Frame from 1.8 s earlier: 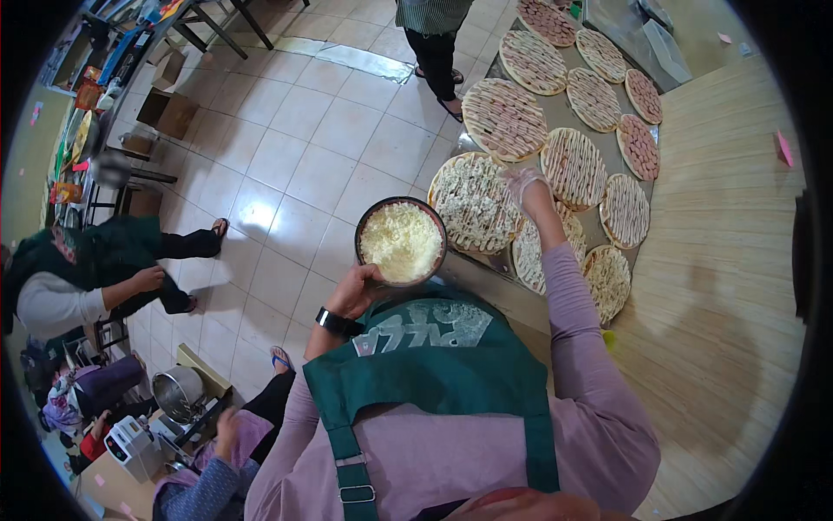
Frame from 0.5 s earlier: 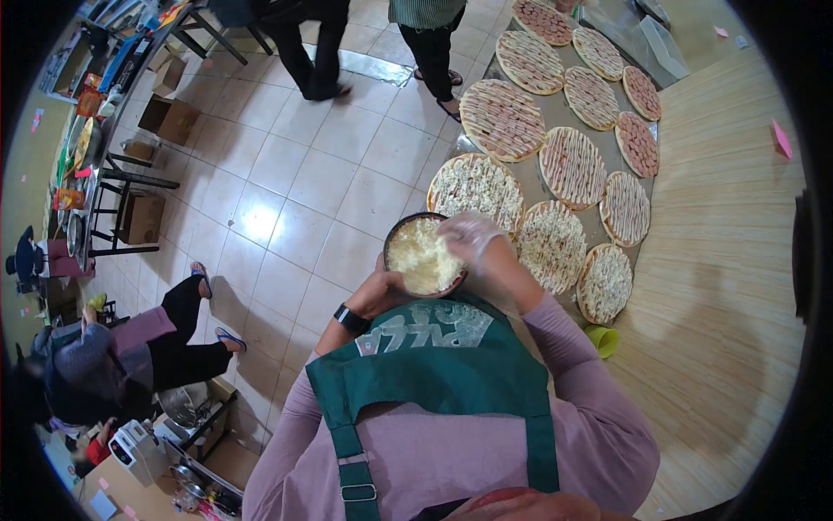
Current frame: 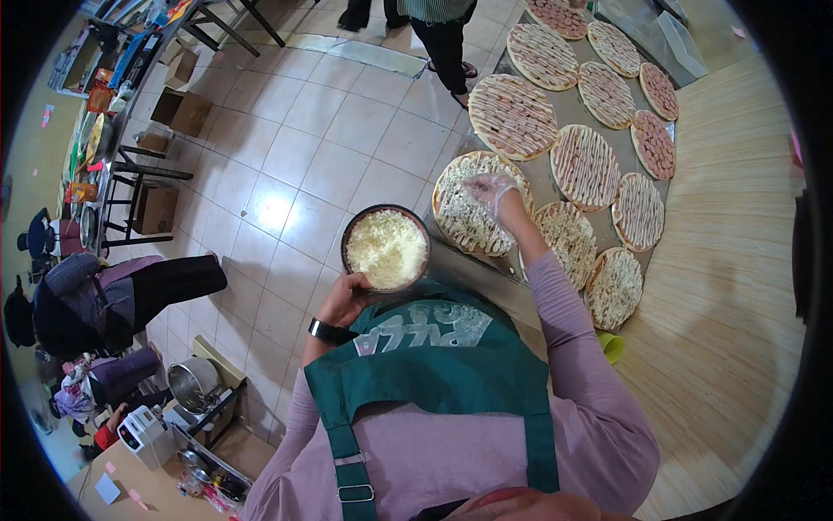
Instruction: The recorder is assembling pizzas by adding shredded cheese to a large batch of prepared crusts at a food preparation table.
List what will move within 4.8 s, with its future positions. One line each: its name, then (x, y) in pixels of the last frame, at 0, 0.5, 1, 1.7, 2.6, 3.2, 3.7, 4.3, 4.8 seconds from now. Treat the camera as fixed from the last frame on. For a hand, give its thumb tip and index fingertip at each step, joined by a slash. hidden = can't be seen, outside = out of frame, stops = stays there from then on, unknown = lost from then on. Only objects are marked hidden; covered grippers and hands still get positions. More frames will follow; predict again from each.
brown bowl of shredded cheese: (385, 249) (389, 247) (382, 231) (334, 180) (421, 97) (423, 54) (455, 51) (480, 87) (476, 79)
left hand: (369, 284)/(380, 266) (371, 282)/(383, 262) (358, 261)/(378, 250) (302, 202)/(323, 188) (388, 90)/(405, 101) (395, 42)/(409, 54) (429, 35)/(442, 50) (453, 64)/(477, 80) (451, 55)/(468, 70)
right hand: (469, 192)/(464, 184) (508, 213)/(502, 207) (482, 186)/(482, 175) (320, 191)/(325, 163) (531, 122)/(534, 118) (479, 131)/(481, 125) (538, 146)/(547, 143) (463, 85)/(474, 87) (533, 151)/(539, 147)

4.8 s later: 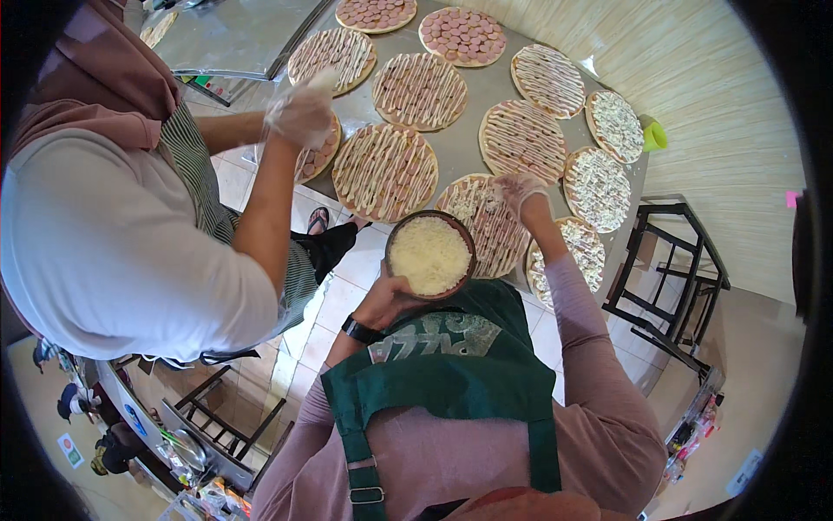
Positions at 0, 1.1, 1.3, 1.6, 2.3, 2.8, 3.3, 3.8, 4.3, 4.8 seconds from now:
brown bowl of shredded cheese: (431, 255) (415, 265) (424, 267) (441, 275) (404, 268) (402, 271) (414, 267) (448, 278) (437, 270) (430, 269)
left hand: (410, 288)/(409, 259) (396, 299)/(401, 276) (403, 300)/(406, 275) (419, 308)/(419, 273) (385, 300)/(392, 279) (384, 304)/(392, 282) (395, 303)/(391, 274) (425, 308)/(424, 271) (413, 303)/(413, 269) (407, 302)/(405, 272)
right hand: (503, 192)/(496, 182) (495, 215)/(495, 205) (465, 255)/(462, 236) (449, 287)/(442, 273) (512, 258)/(504, 250) (490, 262)/(484, 254) (494, 230)/(491, 220) (459, 280)/(456, 271) (516, 248)/(517, 237) (526, 239)/(526, 229)

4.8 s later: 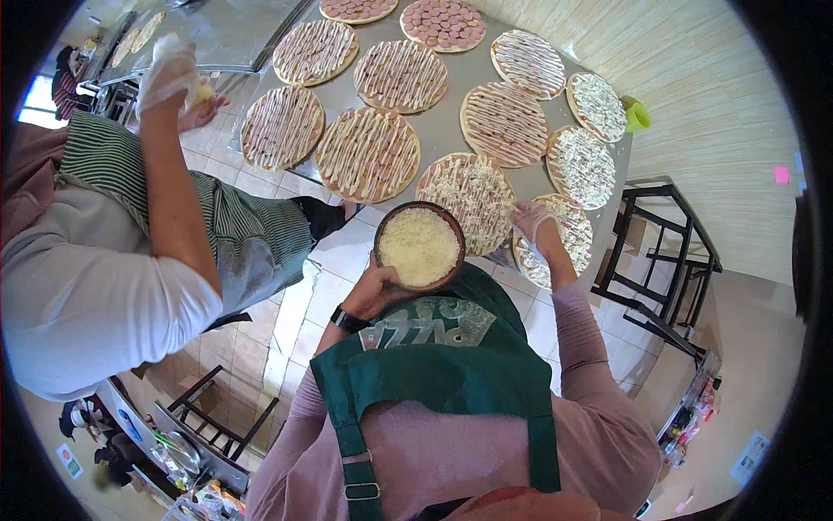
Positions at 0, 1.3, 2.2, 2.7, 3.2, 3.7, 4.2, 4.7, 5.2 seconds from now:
brown bowl of shredded cheese: (419, 246) (410, 248) (418, 255) (391, 255) (407, 249) (454, 222) (496, 195) (449, 197) (427, 200)
left hand: (396, 280)/(394, 250) (390, 282)/(393, 261) (400, 287)/(409, 272) (376, 289)/(386, 274) (390, 279)/(402, 270) (431, 253)/(435, 222) (473, 216)/(463, 194) (427, 224)/(429, 207) (408, 231)/(410, 211)
right hand: (516, 216)/(516, 207) (492, 176)/(488, 169) (428, 256)/(423, 245) (445, 197)/(442, 189) (414, 244)/(406, 226) (457, 246)/(453, 217) (526, 169)/(521, 159) (525, 107)/(519, 101) (480, 130)/(470, 120)

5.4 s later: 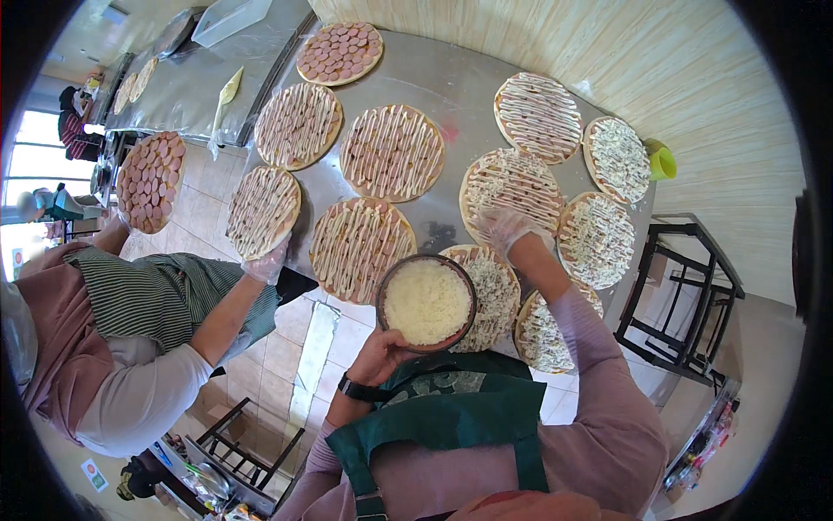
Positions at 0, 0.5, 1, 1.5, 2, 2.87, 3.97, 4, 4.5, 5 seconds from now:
brown bowl of shredded cheese: (426, 302) (441, 295) (485, 287) (487, 295) (474, 296) (496, 302) (460, 295) (460, 295) (465, 291) (486, 300)
left hand: (405, 340)/(411, 310) (419, 334)/(427, 306) (462, 322)/(456, 283) (462, 328)/(451, 291) (451, 332)/(452, 302) (473, 333)/(460, 292) (438, 332)/(447, 310) (437, 331)/(446, 309) (445, 328)/(439, 296) (465, 334)/(448, 294)
right hand: (494, 232)/(485, 222) (517, 187)/(512, 177) (491, 306)/(479, 285) (531, 225)/(527, 218) (551, 194)/(549, 186) (518, 300)/(513, 288) (522, 241)/(514, 230) (518, 240)/(510, 229) (511, 261)/(506, 246) (509, 284)/(502, 273)

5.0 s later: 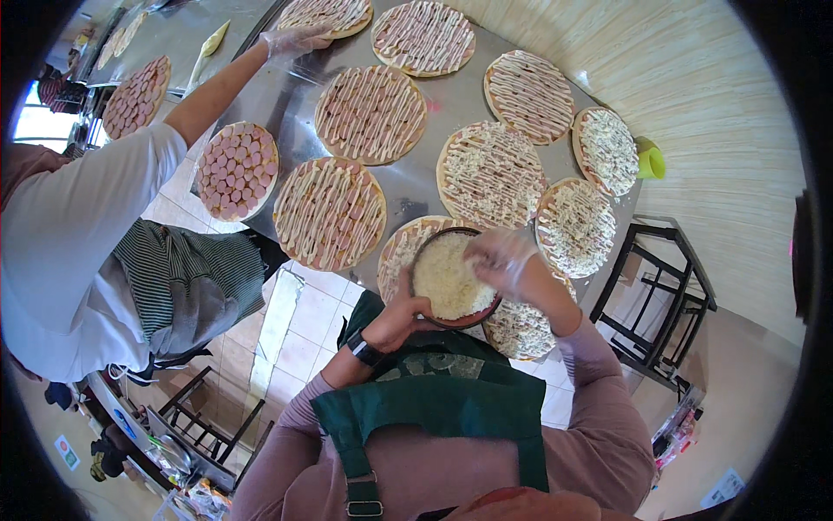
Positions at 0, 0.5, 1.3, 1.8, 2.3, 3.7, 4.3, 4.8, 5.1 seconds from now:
brown bowl of shredded cheese: (456, 276) (446, 273) (459, 271) (454, 275) (426, 279) (320, 305) (384, 284) (484, 220) (448, 229)
left hand: (430, 310)/(416, 267) (420, 312)/(407, 267) (436, 305)/(428, 261) (427, 311)/(415, 266) (401, 315)/(400, 284) (294, 329)/(301, 326) (348, 308)/(365, 304) (447, 248)/(457, 222) (414, 260)/(424, 246)
right hand: (482, 261)/(476, 248) (510, 161)/(504, 151) (466, 287)/(457, 266) (520, 178)/(518, 169) (476, 143)/(469, 136) (316, 348)/(319, 319) (380, 312)/(380, 288) (559, 166)/(553, 158) (572, 113)/(572, 109)

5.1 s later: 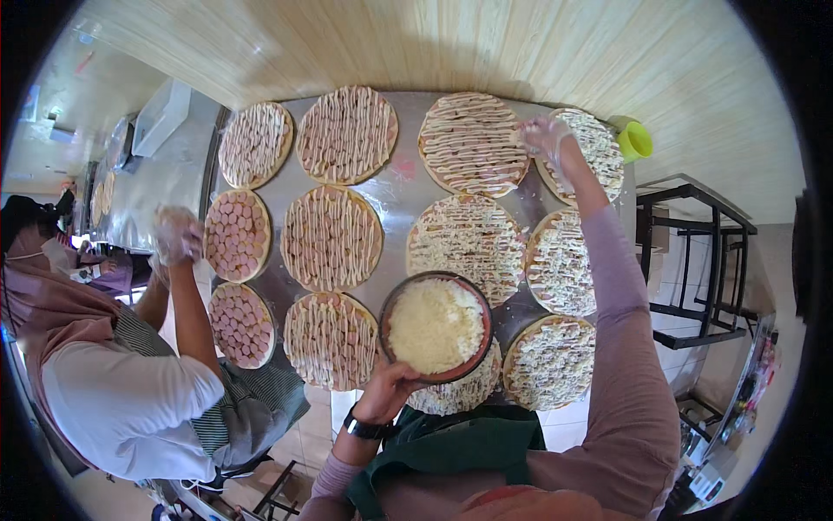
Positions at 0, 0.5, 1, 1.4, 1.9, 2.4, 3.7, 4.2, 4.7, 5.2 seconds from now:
brown bowl of shredded cheese: (436, 327) (412, 348) (399, 348) (402, 348) (411, 325) (458, 293) (432, 307) (453, 284) (474, 286) (468, 299)
left hand: (411, 371)/(421, 349) (392, 392)/(393, 364) (383, 391)/(383, 362) (384, 391)/(384, 361) (393, 372)/(394, 342) (438, 339)/(424, 300) (422, 354)/(408, 317) (433, 332)/(417, 294) (458, 331)/(435, 291) (446, 346)/(428, 309)
right hand: (524, 134)/(523, 127) (476, 94)/(471, 92) (451, 137)/(439, 131) (471, 156)/(460, 150) (483, 114)/(478, 107) (471, 313)/(457, 301) (510, 136)/(506, 132) (482, 240)/(473, 219) (489, 289)/(483, 273) (527, 142)/(526, 134)

